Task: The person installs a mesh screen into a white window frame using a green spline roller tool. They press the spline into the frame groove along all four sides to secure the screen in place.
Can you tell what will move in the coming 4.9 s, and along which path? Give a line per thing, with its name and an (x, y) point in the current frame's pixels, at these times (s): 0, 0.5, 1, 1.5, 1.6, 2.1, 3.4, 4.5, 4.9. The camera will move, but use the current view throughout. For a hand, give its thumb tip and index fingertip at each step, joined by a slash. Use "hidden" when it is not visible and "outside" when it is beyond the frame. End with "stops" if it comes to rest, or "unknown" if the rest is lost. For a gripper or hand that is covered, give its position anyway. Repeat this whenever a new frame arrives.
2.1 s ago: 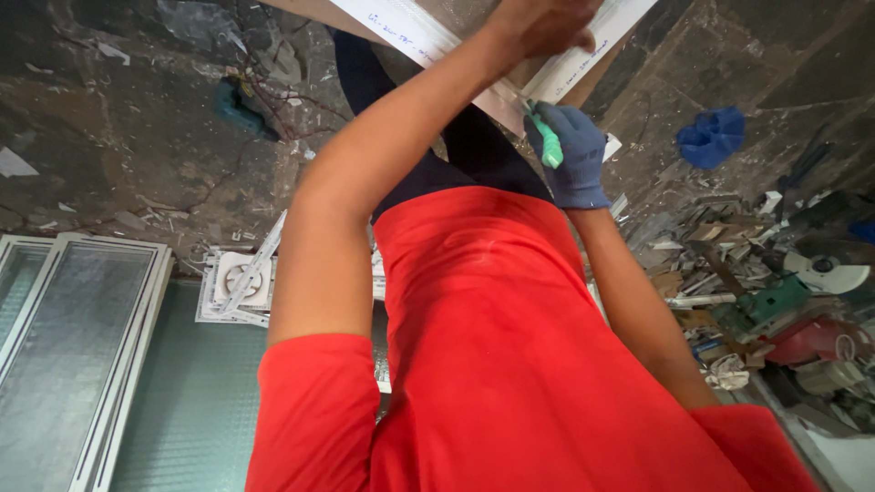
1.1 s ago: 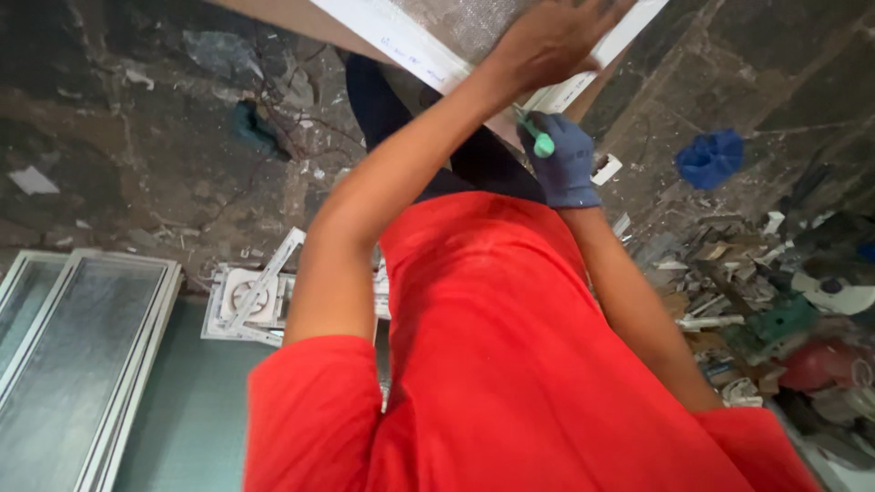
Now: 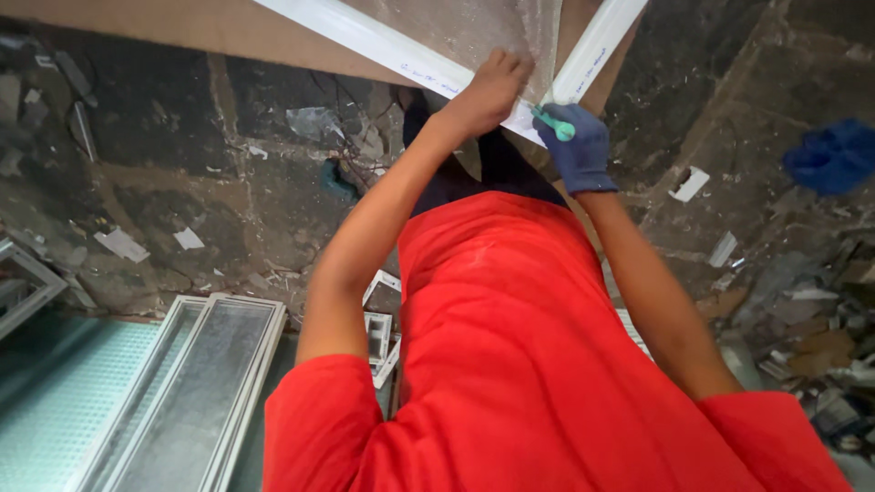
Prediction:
green spline roller: (556, 126) (561, 130) (563, 141) (563, 141) (562, 143) (579, 159) (575, 154) (562, 133) (561, 137)
mesh screen sheet: (472, 25) (474, 36) (483, 39) (480, 39) (481, 41) (490, 49) (494, 53) (490, 35) (490, 35)
black rubber spline cord: hidden hidden hidden hidden hidden hidden hidden (499, 109) (480, 102)
left hand: (516, 85)/(534, 57) (522, 103)/(525, 95) (529, 103)/(535, 95) (520, 116)/(527, 103) (522, 117)/(528, 106) (530, 119)/(538, 108) (533, 135)/(538, 124) (468, 113)/(481, 137) (458, 95)/(454, 100)
right hand: (535, 123)/(544, 112) (538, 124)/(548, 113) (540, 128)/(547, 114) (539, 128)/(546, 115) (538, 130)/(546, 115) (549, 138)/(556, 124) (556, 141)/(561, 123) (544, 128)/(550, 116) (546, 133)/(548, 115)

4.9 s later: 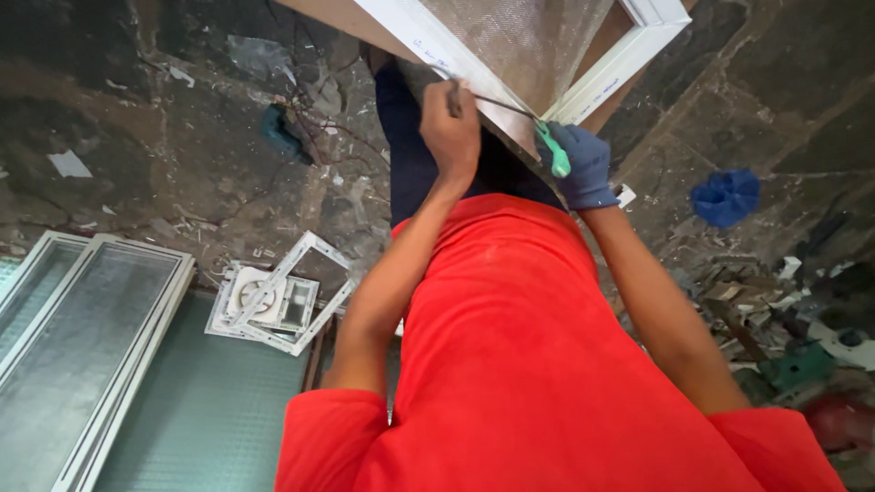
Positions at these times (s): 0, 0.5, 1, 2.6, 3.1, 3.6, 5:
green spline roller: (554, 150) (555, 155) (536, 130) (656, 90) (621, 89) (610, 70) outside
white window frame: (431, 41) (431, 41) (431, 41) (434, 42) (430, 31) (400, 14) outside
mesh screen sheet: (520, 38) (520, 38) (520, 38) hidden hidden outside outside
black rubber spline cord: (489, 100) (479, 46) (494, 78) (510, 100) stops
left hand: (465, 84)/(458, 88) (487, 42)/(474, 43) (484, 57)/(475, 53) unknown
right hand: (540, 143)/(547, 126) (541, 145)/(545, 128) (522, 126)/(525, 115) (629, 60)/(668, 34) (596, 49)/(689, 16) (586, 47)/(663, 8) outside

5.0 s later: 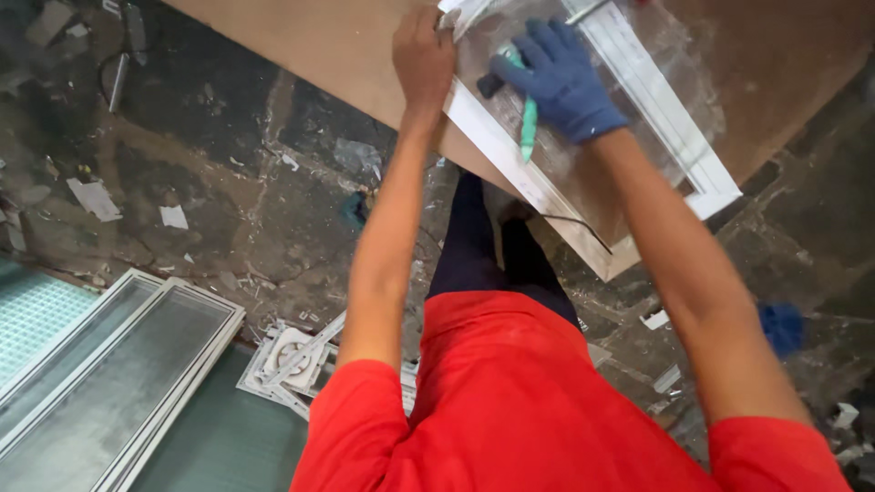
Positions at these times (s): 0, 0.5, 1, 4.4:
green spline roller: (528, 112) (562, 92) (601, 69) (690, 152)
black-headed mallet: (526, 57) (624, 36) (752, 8) hidden
left hand: (449, 19)/(444, 2) (432, 32)/(422, 35) (419, 45)/(411, 39) (411, 61)/(356, 59)

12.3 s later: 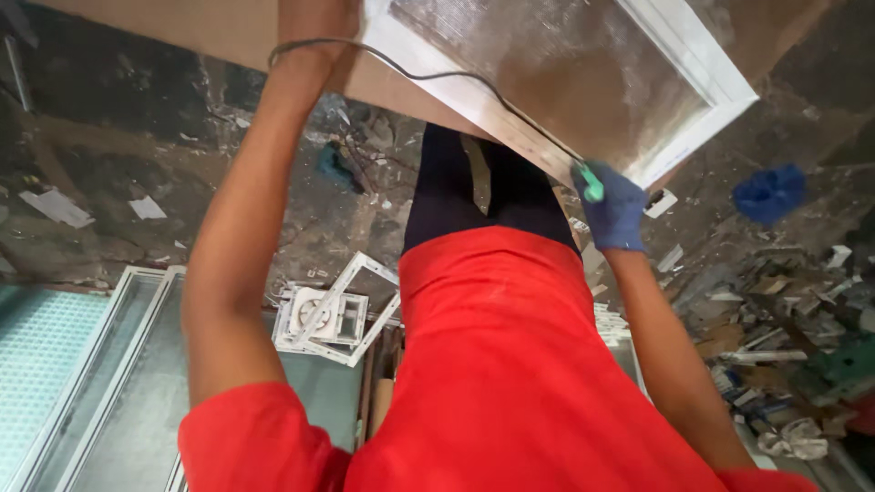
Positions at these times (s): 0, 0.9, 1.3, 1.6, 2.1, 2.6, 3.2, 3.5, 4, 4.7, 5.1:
green spline roller: (589, 183) (547, 147) (553, 152) (566, 159) (578, 155) (607, 153) (590, 140) (589, 133) (589, 139) (573, 141) (582, 146)
black rubber spline cord: hidden (498, 158) (577, 240) (465, 111) (512, 132) (532, 130) (532, 135) (530, 130) (538, 140) stops
right hand: (572, 168)/(582, 162) (545, 150)/(553, 140) (550, 153)/(556, 141) (553, 154)/(562, 145) (558, 155)/(567, 143) (572, 140)/(577, 125) (548, 117)/(558, 97) (541, 123)/(549, 107) (551, 138)/(556, 123) (550, 140)/(557, 124) (557, 141)/(564, 126)

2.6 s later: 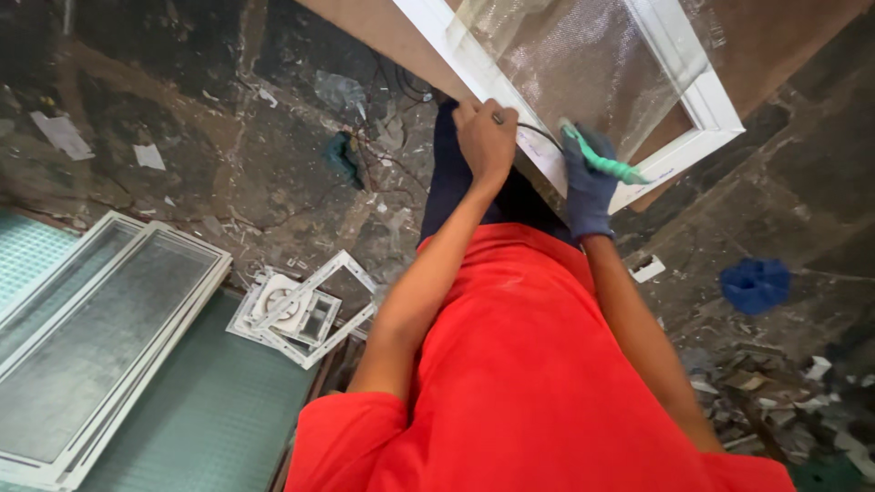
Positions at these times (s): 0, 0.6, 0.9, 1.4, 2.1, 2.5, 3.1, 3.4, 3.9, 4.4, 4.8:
green spline roller: (599, 159) (584, 136) (584, 131) (584, 141) (569, 142) (577, 149) (571, 136) (564, 122) (545, 94) (540, 95) (570, 164)
black rubber spline cord: (533, 128) (532, 129) (532, 128) (538, 140) (538, 142) (542, 144) (540, 146) (541, 145) (534, 143) stops
left hand: (514, 105)/(501, 114) (517, 87)/(494, 97) (515, 92)/(500, 105) (527, 112)/(516, 116) (529, 113)/(517, 118) (532, 117)/(519, 119) (532, 118)/(521, 120) (531, 116)/(520, 118) (521, 112)/(518, 113) (496, 142)/(501, 162) (487, 123)/(496, 123)
right hand: (567, 139)/(575, 128) (549, 105)/(561, 90) (541, 111)/(551, 101) (549, 133)/(556, 121) (548, 138)/(557, 124) (554, 141)/(563, 128) (549, 138)/(557, 125) (543, 130)/(551, 120) (526, 108)/(540, 105) (524, 106)/(536, 105) (551, 152)/(561, 135)

